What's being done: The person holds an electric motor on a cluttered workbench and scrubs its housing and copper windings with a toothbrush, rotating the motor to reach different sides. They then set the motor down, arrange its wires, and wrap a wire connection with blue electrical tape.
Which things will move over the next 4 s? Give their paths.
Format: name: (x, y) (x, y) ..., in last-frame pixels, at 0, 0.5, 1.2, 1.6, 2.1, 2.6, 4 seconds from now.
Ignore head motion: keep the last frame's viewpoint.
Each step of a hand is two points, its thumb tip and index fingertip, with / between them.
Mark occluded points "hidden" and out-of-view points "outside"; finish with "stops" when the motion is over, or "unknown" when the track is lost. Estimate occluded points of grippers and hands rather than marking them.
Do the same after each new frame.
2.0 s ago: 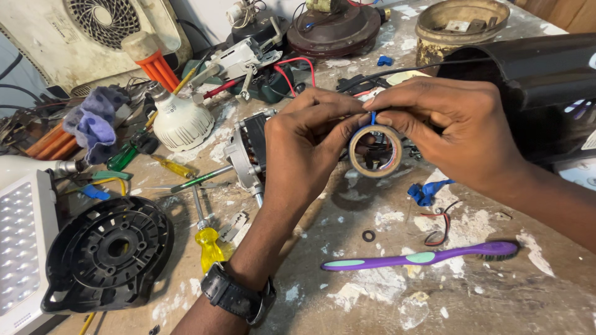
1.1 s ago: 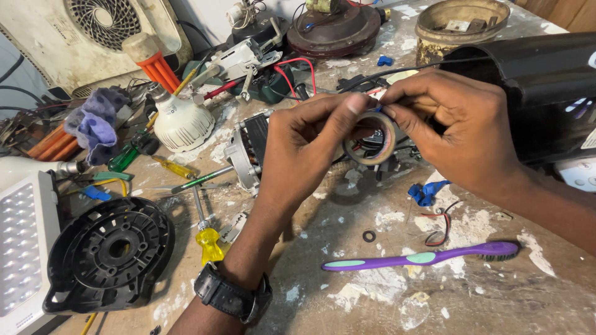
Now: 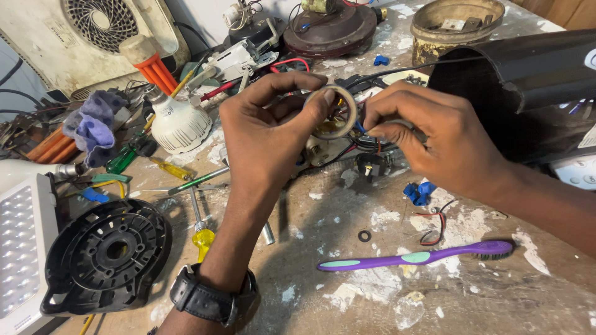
blue electrical tape roll: (331, 112) (352, 89) (386, 79) (385, 77) (386, 84) (394, 80) (405, 94)
black cord with spliced wires: (361, 128) (368, 121) (369, 113) (365, 112) (352, 110) (356, 99) (359, 103)
left hand: (324, 99)/(319, 84) (348, 107)/(342, 63) (362, 126)/(353, 80) (362, 124)/(356, 103) (353, 122)/(346, 92) (349, 112)/(351, 90) (336, 118)/(352, 91)
right hand: (385, 132)/(372, 120) (385, 121)/(379, 109) (385, 114)/(387, 69) (388, 109)/(387, 64) (388, 115)/(389, 98) (392, 115)/(400, 87) (403, 114)/(408, 116)

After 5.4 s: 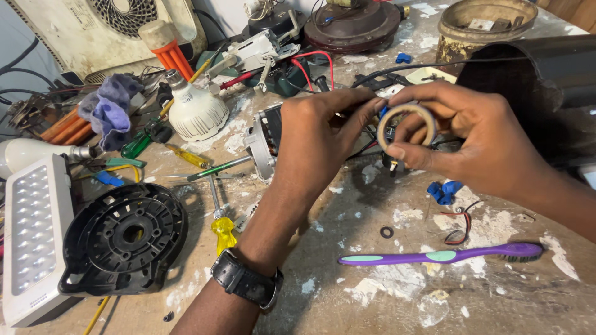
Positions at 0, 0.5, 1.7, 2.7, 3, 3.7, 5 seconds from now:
blue electrical tape roll: (407, 130) (379, 143) (369, 140) (378, 126) (382, 128) (421, 108) (415, 115)
black cord with spliced wires: (382, 108) (386, 106) (386, 97) (402, 97) (408, 87) (395, 127) (374, 110)
left hand: (377, 106)/(371, 93) (379, 110)/(376, 100) (355, 132)/(385, 97) (382, 97)/(390, 87) (383, 99)/(398, 89) (387, 148)/(398, 117) (365, 119)/(371, 101)
right hand: (402, 154)/(394, 105) (402, 136)/(391, 107) (413, 143)/(405, 116) (396, 155)/(402, 136) (402, 132)/(401, 102) (421, 107)/(413, 85) (426, 123)/(431, 144)

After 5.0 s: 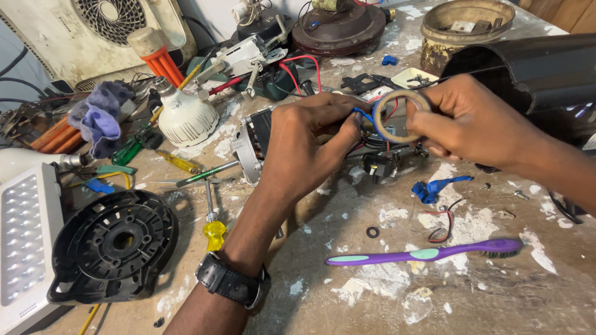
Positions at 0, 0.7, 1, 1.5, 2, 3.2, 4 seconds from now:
blue electrical tape roll: (401, 116) (401, 128) (394, 133) (390, 155) (396, 158) (416, 125) (407, 121)
black cord with spliced wires: (360, 113) (369, 121) (366, 117) (378, 119) (380, 122) (385, 123) (375, 125)
left hand: (352, 121)/(357, 104) (363, 126)/(368, 113) (356, 112)/(371, 107) (359, 130)/(369, 92) (373, 137)/(379, 108) (379, 133)/(381, 111) (373, 131)/(371, 108)
right hand: (412, 123)/(418, 144) (409, 138)/(399, 136) (394, 159)/(399, 142) (388, 151)/(397, 142) (392, 132)/(396, 113) (391, 133)/(394, 121) (387, 132)/(384, 118)

